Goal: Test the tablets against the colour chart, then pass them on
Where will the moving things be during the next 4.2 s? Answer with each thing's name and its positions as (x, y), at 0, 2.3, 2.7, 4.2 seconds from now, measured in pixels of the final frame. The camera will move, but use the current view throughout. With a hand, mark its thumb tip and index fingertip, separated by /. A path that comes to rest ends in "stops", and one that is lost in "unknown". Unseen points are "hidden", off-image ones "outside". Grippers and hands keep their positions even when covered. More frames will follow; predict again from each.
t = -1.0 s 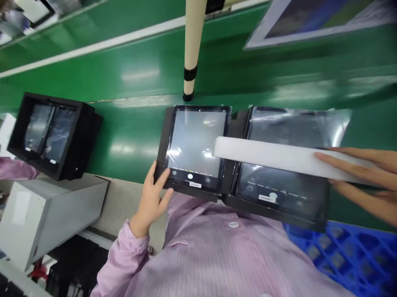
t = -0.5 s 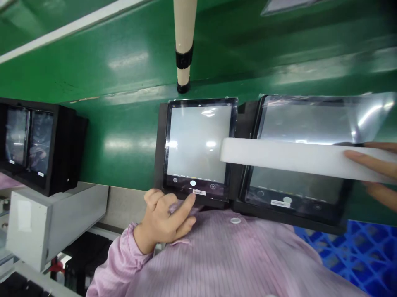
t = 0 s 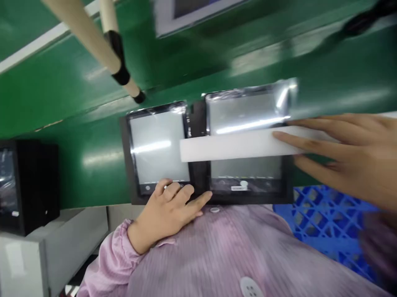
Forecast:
white foam strip: (279, 142) hidden outside outside
left hand: (199, 209)/(208, 194) (185, 211)/(187, 197) (223, 217)/(231, 203) (181, 205)/(171, 182)

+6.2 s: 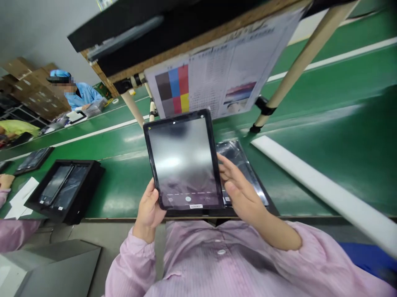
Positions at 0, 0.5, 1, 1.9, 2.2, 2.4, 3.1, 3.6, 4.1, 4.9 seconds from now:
black tablet in film: (184, 163) (204, 138) (205, 141) (203, 142) (201, 172) (201, 175) (162, 184) stops
black tablet in film: (241, 169) (241, 169) (241, 169) (241, 169) (241, 169) (241, 169) (241, 169) (253, 175) (208, 156) (204, 148)
left hand: (158, 188)/(158, 175) (205, 195)/(158, 163) (208, 195)/(161, 171) (188, 198)/(162, 171) (166, 186)/(162, 171) (168, 188)/(164, 174) (165, 180)/(160, 170) (229, 190)/(215, 173) (204, 195)/(168, 167) (212, 196)/(162, 171)
right hand: (224, 179)/(215, 155) (245, 155)/(222, 147) (246, 161)/(225, 154) (250, 168)/(225, 155) (262, 183)/(261, 135) (244, 172)/(254, 126) (265, 172)/(261, 165) (268, 163)/(270, 149) (261, 160)/(233, 151) (253, 154)/(223, 159)

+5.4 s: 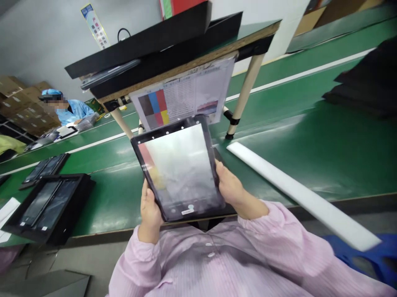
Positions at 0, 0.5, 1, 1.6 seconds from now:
black tablet in film: (179, 171) (197, 174) (211, 181) (211, 181)
left hand: (147, 188)/(147, 175) (167, 179)/(161, 170) (190, 188)/(180, 172) (160, 190)/(159, 182)
right hand: (218, 162)/(197, 155) (223, 156)/(218, 132) (228, 157)/(220, 147) (217, 178)/(211, 173)

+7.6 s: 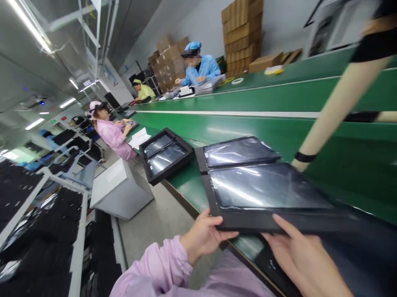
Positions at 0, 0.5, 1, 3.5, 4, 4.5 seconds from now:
flat black tray: (261, 186) (273, 206) outside outside stops
black tablet in film: (239, 153) (247, 173) (362, 246) (356, 251) stops
black tablet in film: (270, 187) (334, 255) hidden hidden hidden hidden
left hand: (218, 213)/(218, 206) (190, 173)/(201, 177) (262, 249)/(256, 237) outside/(341, 292) (266, 235)/(282, 222) (298, 256)/(323, 281)

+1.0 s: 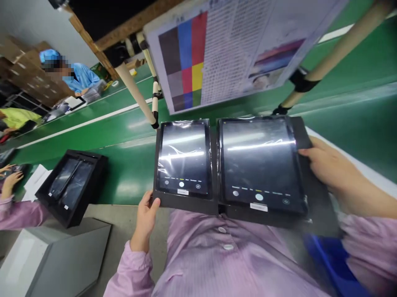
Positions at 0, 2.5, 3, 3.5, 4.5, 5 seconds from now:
white foam strip: (347, 163) hidden hidden (275, 170) (378, 187) (366, 176)
flat black tray: (226, 169) (216, 169) stops
black tablet in film: (261, 165) (250, 163) stops
left hand: (158, 198)/(157, 191) (180, 200)/(183, 187) (151, 188)/(150, 175) (164, 187)/(171, 191) (239, 201)/(255, 206) (194, 204)/(209, 192)

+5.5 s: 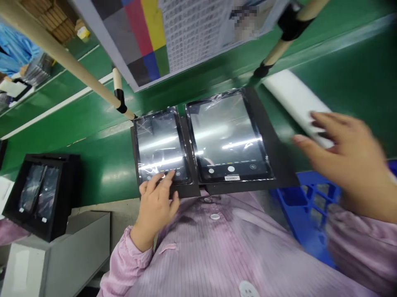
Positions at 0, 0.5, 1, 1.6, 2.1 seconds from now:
white foam strip: (323, 124) (335, 136) stops
black tablet in film: (161, 147) (161, 147) (156, 148) (153, 152) (170, 129)
left hand: (172, 190)/(173, 172) (166, 188)/(156, 170) (145, 179)/(123, 157) (125, 176)/(125, 158) (125, 200)/(118, 176)
right hand: (288, 139)/(306, 114) (255, 160)/(270, 127) (261, 153)/(279, 124) (210, 167)/(201, 139) (268, 182)/(321, 102)

